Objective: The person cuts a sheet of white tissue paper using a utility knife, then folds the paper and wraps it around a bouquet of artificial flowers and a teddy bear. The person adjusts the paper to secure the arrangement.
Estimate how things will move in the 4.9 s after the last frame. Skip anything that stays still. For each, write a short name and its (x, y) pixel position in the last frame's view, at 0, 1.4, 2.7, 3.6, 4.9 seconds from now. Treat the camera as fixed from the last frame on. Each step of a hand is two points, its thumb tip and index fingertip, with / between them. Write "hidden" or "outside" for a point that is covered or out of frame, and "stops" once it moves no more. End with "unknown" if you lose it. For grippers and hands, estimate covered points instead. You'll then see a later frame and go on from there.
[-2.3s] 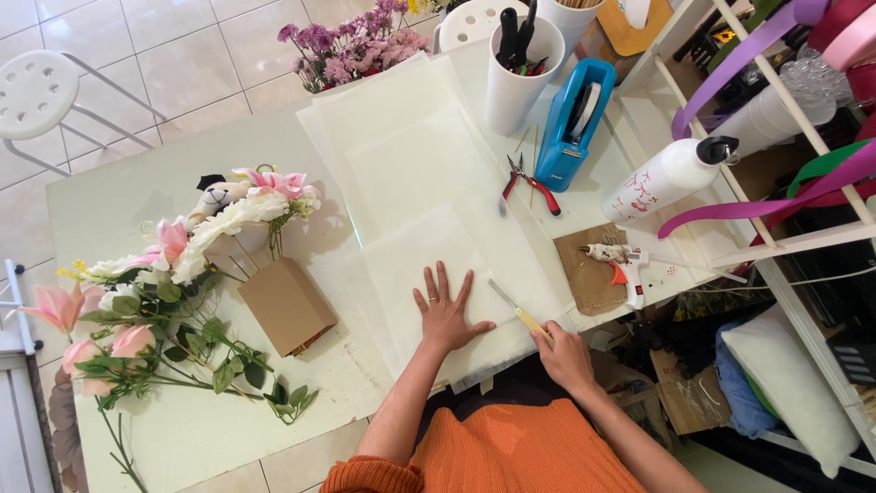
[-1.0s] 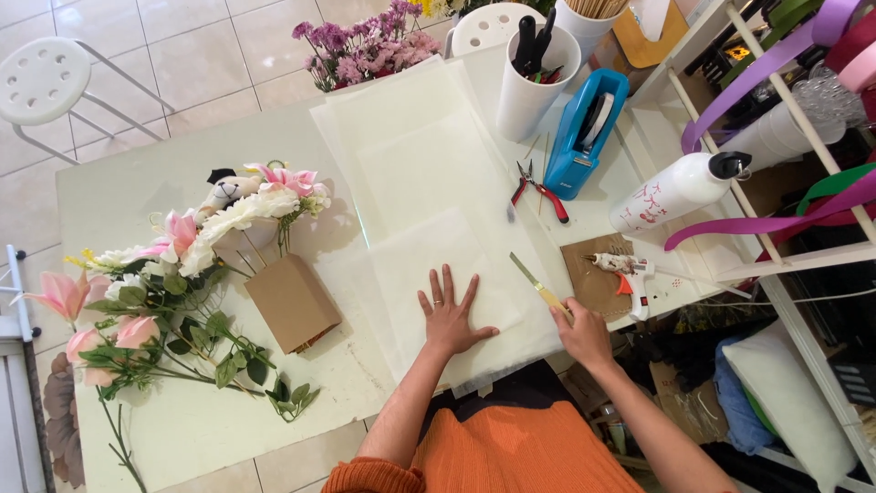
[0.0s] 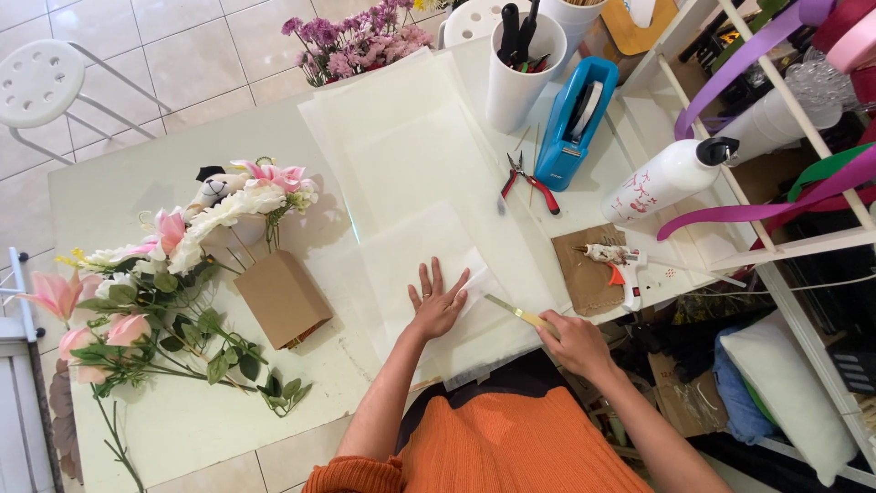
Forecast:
yellow utility knife: (526, 316) (491, 234) (453, 170) (423, 144) (452, 240)
left hand: (465, 290)/(469, 271) (479, 306)/(460, 254) (480, 309)/(454, 251) (480, 313)/(442, 254) (438, 318)/(401, 293)
right hand: (542, 327)/(540, 326) (520, 295)/(522, 287) (497, 255)/(500, 250) (478, 240)/(481, 235) (476, 254)/(485, 248)

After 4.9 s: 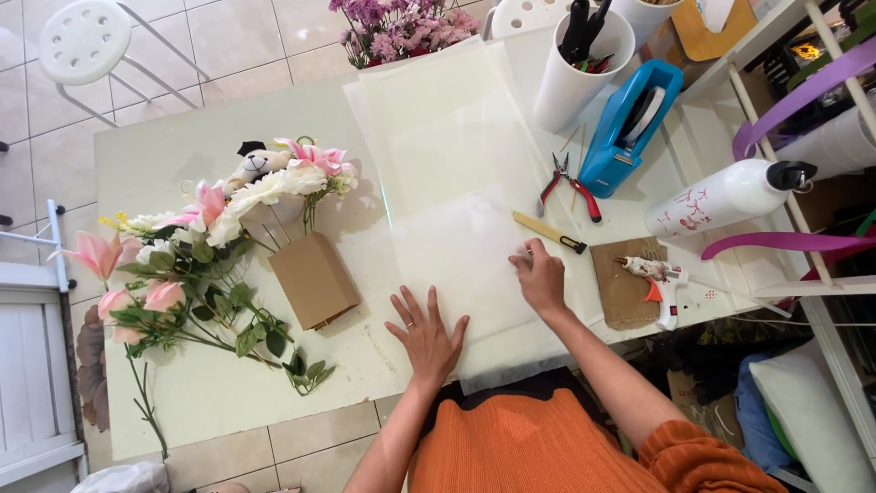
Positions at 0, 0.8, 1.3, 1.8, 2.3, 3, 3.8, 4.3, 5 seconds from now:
white tissue paper sheet: (472, 281) (519, 304) (510, 299) (535, 313) (513, 336) (509, 367) (502, 303) (484, 297) (482, 297)
left hand: (468, 318)/(433, 288) (443, 294)/(406, 283) (479, 310)/(481, 302) (494, 399)/(480, 303) (464, 298)/(438, 264) (487, 318)/(493, 286) (535, 325)/(520, 312) (494, 320)/(469, 321) (473, 318)/(445, 330)
right hand: (512, 257)/(521, 251) (573, 246)/(565, 248) (512, 293)/(514, 278) (500, 316)/(504, 311) (524, 330)/(520, 323) (520, 368)/(522, 358) (526, 294)/(533, 291) (494, 317)/(508, 319) (511, 299)/(525, 305)

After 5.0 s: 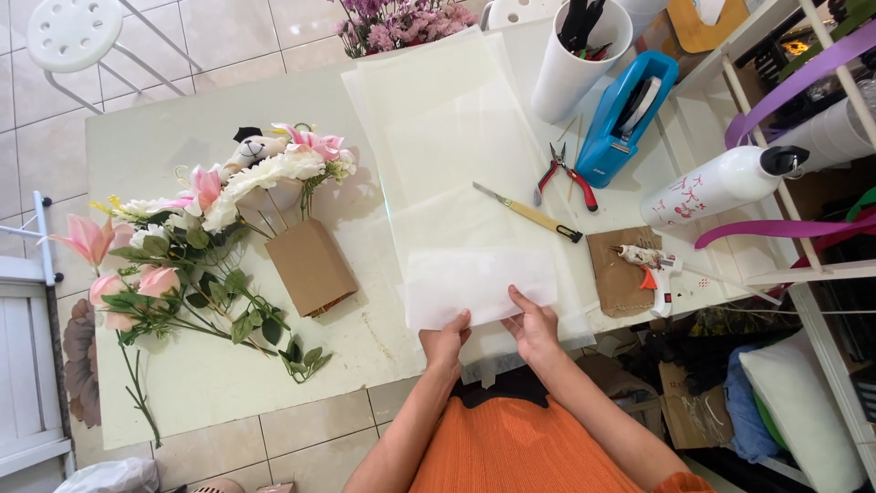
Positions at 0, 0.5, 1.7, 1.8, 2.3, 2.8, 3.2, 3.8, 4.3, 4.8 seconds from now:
white tissue paper sheet: (479, 285) (465, 287) (476, 293) (475, 293) (486, 286) (497, 300) (496, 294) (536, 270) (552, 260) (532, 272)
left hand: (471, 305)/(442, 319) (456, 311)/(440, 323) (476, 306)/(464, 321) (474, 309)/(464, 320) (480, 310)/(481, 316) (492, 330)/(485, 313) (479, 294)/(475, 282) (484, 299)/(490, 278) (508, 287)/(502, 268) (555, 323)/(544, 324)
right hand: (508, 286)/(522, 293) (527, 284)/(531, 296) (478, 307)/(493, 325) (482, 308)/(496, 324) (484, 306)/(489, 317) (488, 327)/(483, 320) (494, 335)/(495, 333) (517, 318)/(521, 315) (523, 307)/(528, 303) (506, 305)/(511, 307)

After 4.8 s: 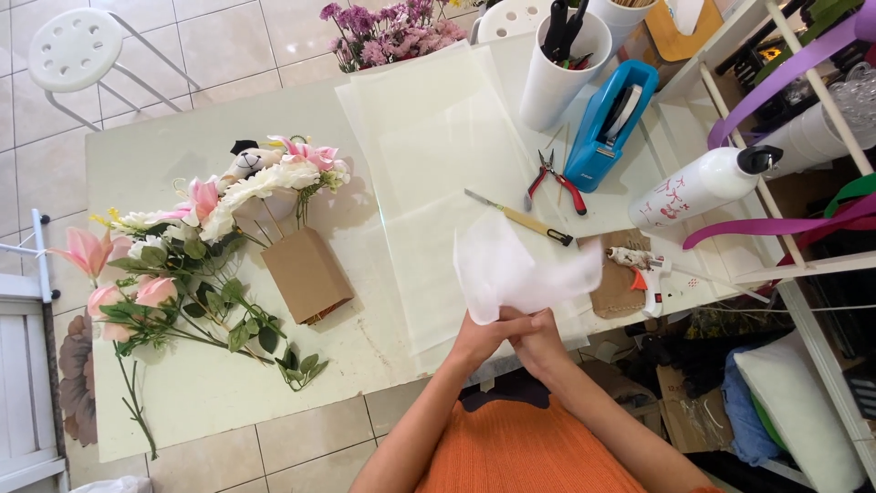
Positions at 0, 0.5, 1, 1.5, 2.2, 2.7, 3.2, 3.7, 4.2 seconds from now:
white tissue paper sheet: (520, 271) (449, 290) (489, 291) (505, 296) (490, 296) (491, 291) (537, 241) (455, 265) (426, 313)
left hand: (543, 319)/(533, 321) (463, 263)/(456, 261) (449, 292)/(446, 253) (460, 312)/(460, 266) (453, 323)/(455, 284) (472, 336)/(479, 305) (496, 313)/(470, 270) (480, 260)/(477, 298) (340, 252)/(345, 258)
right hand: (497, 304)/(502, 306) (479, 334)/(491, 335) (505, 340)/(514, 338) (516, 341)/(517, 332) (522, 337)/(519, 327) (520, 333)/(518, 323) (523, 284)/(532, 279) (476, 320)/(488, 323) (459, 341)/(478, 339)

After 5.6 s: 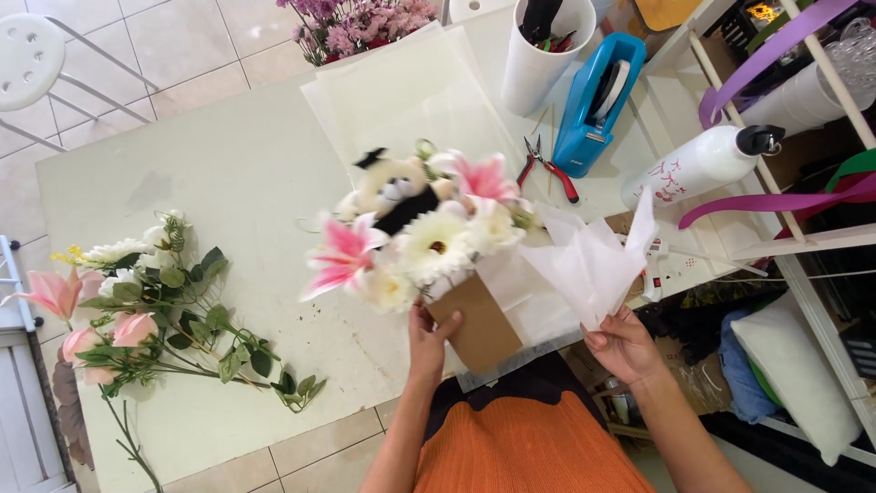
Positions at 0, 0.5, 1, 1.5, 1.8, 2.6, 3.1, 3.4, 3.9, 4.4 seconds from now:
white tissue paper sheet: (591, 266) (546, 302) (500, 316) (467, 351) (463, 354) (439, 308) (441, 309) (438, 307) (432, 300) (424, 308)
left hand: (465, 316)/(432, 292) (471, 320)/(433, 307) (492, 356)/(498, 361) (477, 368)/(478, 364) (474, 365)/(471, 355) (447, 317)/(439, 322) (449, 315)/(425, 317) (453, 308)/(427, 306) (455, 308)/(436, 307) (459, 305)/(441, 309)
right hand: (597, 318)/(599, 308) (545, 355)/(542, 338) (500, 349)/(497, 328) (487, 374)/(488, 369) (482, 364)/(485, 359) (471, 305)/(472, 307) (466, 299)/(474, 296) (466, 294)/(471, 287) (468, 301)/(471, 293) (445, 276)/(456, 280)

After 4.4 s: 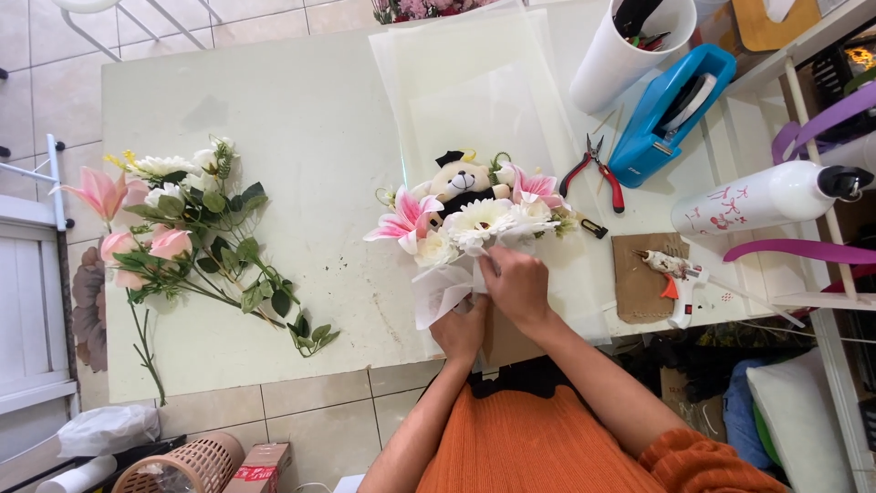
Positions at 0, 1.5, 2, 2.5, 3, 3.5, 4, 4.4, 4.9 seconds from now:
white tissue paper sheet: (452, 285) (464, 271) (460, 266) (463, 268) (464, 270) (486, 294) (491, 266) (484, 263) (487, 258)
left hand: (487, 290)/(467, 291) (483, 286)/(465, 290) (476, 290)/(463, 291) (482, 295)/(471, 299) (482, 284)/(476, 289) (501, 290)/(489, 283) (507, 277)/(479, 264) (505, 277)/(485, 274) (499, 280)/(464, 272)
right hand: (481, 258)/(490, 264) (483, 319)/(481, 304) (430, 312)/(430, 291) (464, 311)/(493, 326) (489, 287)/(499, 275) (513, 313)/(513, 316) (520, 267)/(523, 267) (509, 280)/(516, 278) (497, 279)/(518, 283)

